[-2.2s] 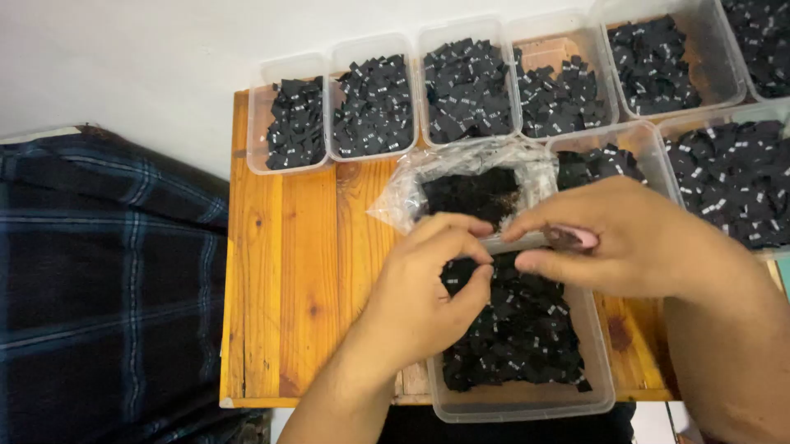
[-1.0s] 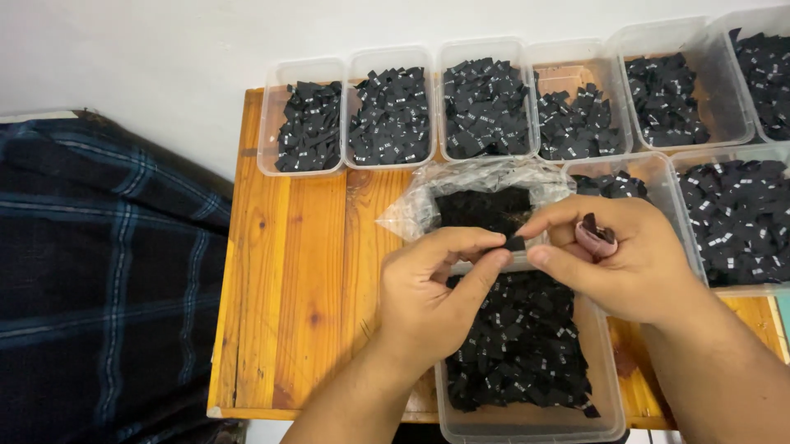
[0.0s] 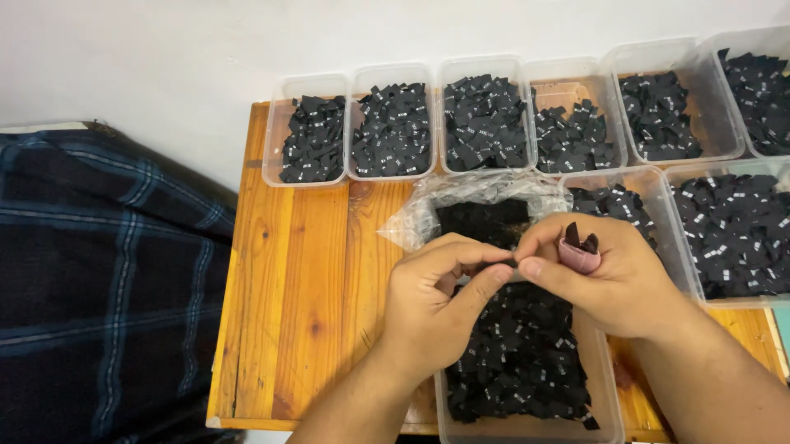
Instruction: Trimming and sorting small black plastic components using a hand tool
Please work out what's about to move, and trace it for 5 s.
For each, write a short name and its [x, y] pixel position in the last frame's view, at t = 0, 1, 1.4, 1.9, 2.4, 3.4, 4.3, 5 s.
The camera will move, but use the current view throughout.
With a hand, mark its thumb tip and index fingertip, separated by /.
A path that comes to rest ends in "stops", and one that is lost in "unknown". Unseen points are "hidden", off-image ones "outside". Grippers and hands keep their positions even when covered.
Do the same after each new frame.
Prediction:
pink-handled thread snips: [579, 249] [525, 276] [525, 283] [522, 284] [518, 282] [512, 265] [508, 264] [525, 247]
small black label piece: [513, 263] [498, 264] [497, 270] [496, 274] [496, 275] [493, 261] [493, 261] [463, 234]
left hand: [508, 268]/[510, 257] [487, 268]/[491, 263] [488, 270]/[491, 270] [488, 271]/[490, 276] [487, 270]/[491, 276] [489, 269]/[491, 263] [487, 267]/[491, 269] [454, 244]/[456, 231]
right hand: [525, 264]/[522, 263] [515, 290]/[502, 269] [510, 300]/[501, 275] [514, 297]/[504, 278] [514, 295]/[507, 284] [513, 282]/[498, 269] [509, 278]/[502, 276] [512, 264]/[524, 219]

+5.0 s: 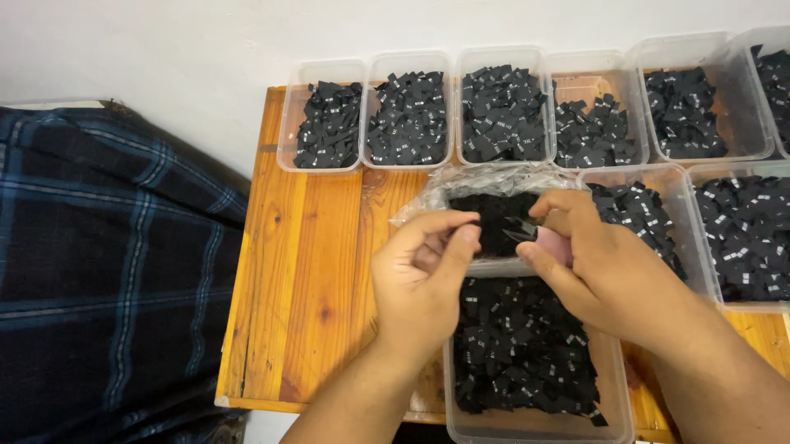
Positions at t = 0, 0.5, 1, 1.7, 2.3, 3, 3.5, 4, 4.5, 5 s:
pink-handled thread snips: [543, 241] [549, 240] [578, 258] [574, 256] [582, 246] [527, 252] [522, 255] stops
small black label piece: [483, 223] [474, 226] [515, 257] [515, 263] [518, 253] [501, 246] [507, 250] [506, 253] stops
left hand: [474, 233]/[475, 220] [478, 234]/[479, 208] [511, 265]/[503, 216] [516, 271]/[513, 222] [516, 262]/[515, 242] [492, 249]/[498, 240] [502, 258]/[504, 248] [504, 259]/[506, 256] [503, 261]/[506, 258] [506, 263]/[506, 263]
right hand: [529, 256]/[543, 212] [528, 257]/[522, 209] [529, 264]/[525, 256] [526, 269]/[527, 263] [535, 255]/[529, 252] [529, 268]/[523, 273] [527, 271]/[517, 274] [525, 274]/[522, 277] [524, 274]/[524, 280] [526, 277]/[517, 280]

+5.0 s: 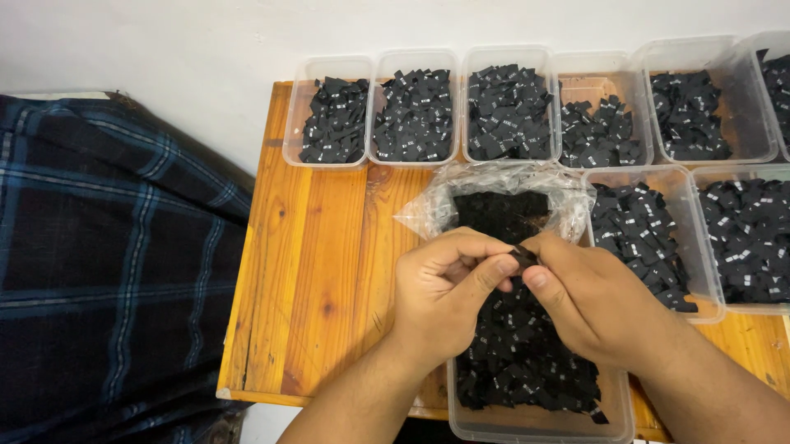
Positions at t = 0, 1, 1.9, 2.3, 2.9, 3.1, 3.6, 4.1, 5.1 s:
pink-handled thread snips: [528, 258] [528, 260] [525, 259] [525, 258] [523, 257] [524, 257] [524, 258] [521, 257] [540, 239]
left hand: [513, 259]/[513, 259] [513, 260]/[512, 260] [512, 258]/[514, 258] [512, 258]/[514, 258] [510, 258]/[512, 258] [511, 258]/[511, 258] [514, 260]/[515, 262] [512, 257]/[513, 262] [507, 251]/[509, 241]
right hand: [532, 274]/[522, 277] [531, 276]/[531, 286] [529, 273]/[535, 287] [528, 273]/[536, 289] [525, 271]/[538, 286] [526, 272]/[538, 287] [526, 273]/[538, 286] [524, 272]/[540, 287] [538, 253]/[539, 257]

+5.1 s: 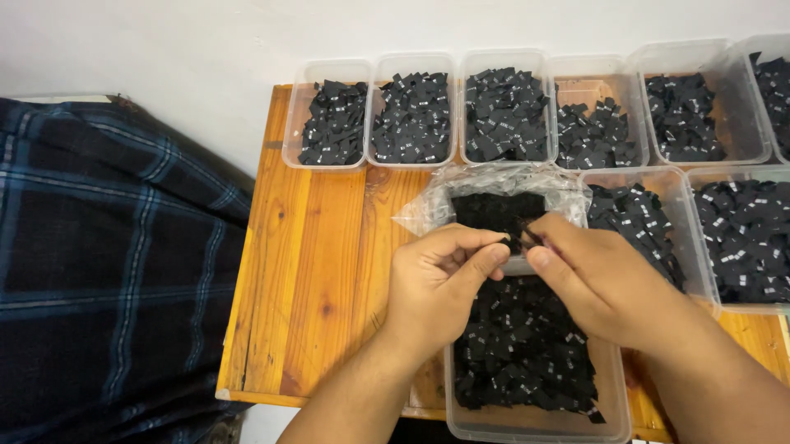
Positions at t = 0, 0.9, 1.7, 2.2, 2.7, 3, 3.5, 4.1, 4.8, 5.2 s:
pink-handled thread snips: [536, 239] [547, 238] [523, 250] [520, 252] [516, 251] [516, 251] [515, 253] [539, 240] [527, 251] [520, 248]
small black label piece: [512, 244] [493, 230] [506, 246] [506, 248] [505, 247] [505, 247] [504, 250] [511, 244] [505, 241] [505, 243]
left hand: [503, 250]/[505, 241] [487, 236]/[488, 225] [497, 249]/[505, 248] [499, 252]/[504, 249] [501, 254]/[503, 251] [500, 254]/[502, 251] [500, 255]/[502, 257] [499, 250]/[503, 241] stops
right hand: [534, 253]/[535, 257] [534, 251]/[525, 199] [525, 267]/[521, 262] [522, 267]/[526, 273] [521, 267]/[524, 275] [521, 268]/[528, 277] [519, 269]/[531, 278] [537, 257]/[532, 238] [524, 267]/[513, 253] [525, 265]/[516, 255]

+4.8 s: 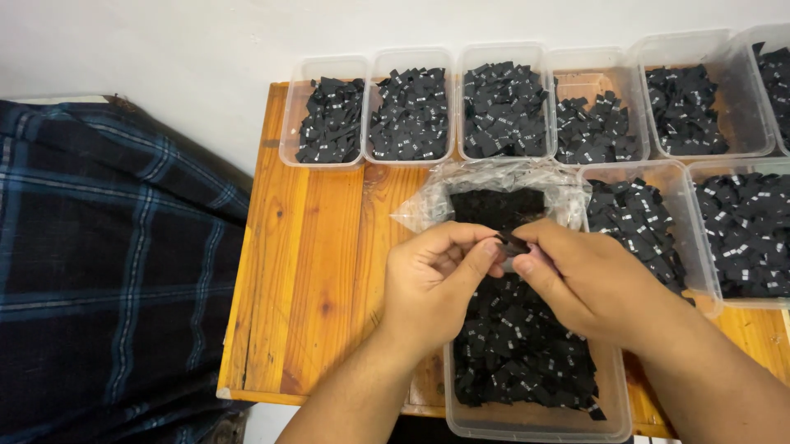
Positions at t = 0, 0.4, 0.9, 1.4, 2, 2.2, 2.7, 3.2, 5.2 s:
pink-handled thread snips: [526, 248] [519, 245] [523, 246] [517, 246] [519, 243] [522, 243] [550, 231] [573, 237] [594, 219]
small black label piece: [502, 238] [502, 240] [502, 241] [500, 241] [501, 240] [501, 241] [484, 219] [509, 233] [542, 221]
left hand: [493, 247]/[497, 240] [496, 248]/[498, 243] [494, 248]/[498, 243] [494, 248]/[499, 245] [494, 248]/[499, 245] [495, 249]/[498, 246] [479, 232]/[485, 212] [499, 249]/[490, 207] unknown
right hand: [522, 264]/[512, 250] [524, 262]/[515, 252] [526, 261]/[515, 254] [523, 263]/[516, 255] [526, 256]/[516, 255] [528, 257]/[525, 256] [537, 245]/[550, 203] [534, 247]/[534, 227] [556, 227]/[556, 231]

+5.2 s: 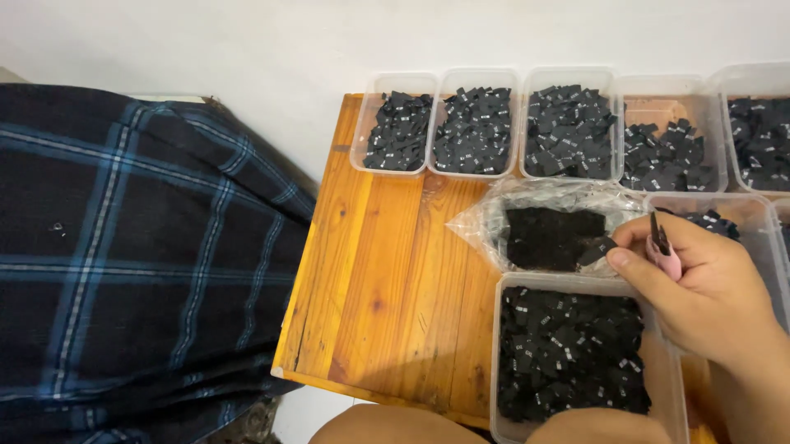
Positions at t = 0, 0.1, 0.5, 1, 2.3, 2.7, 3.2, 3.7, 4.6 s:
pink-handled thread snips: [662, 250] [661, 248] [653, 259] [650, 250] [571, 333] [553, 331] [556, 330] [595, 316] [622, 286]
small black label piece: [604, 247] [603, 246] [592, 251] [543, 235] hidden hidden hidden hidden hidden
small black label piece: hidden hidden hidden hidden hidden hidden hidden [546, 322] [559, 265]
right hand: [619, 254]/[618, 258] [617, 254]/[617, 258] [607, 258]/[609, 266] [612, 254]/[598, 227] [575, 343]/[548, 323] [555, 331]/[543, 310] [559, 333]/[547, 318] [563, 331]/[562, 325] [566, 298]/[569, 287]

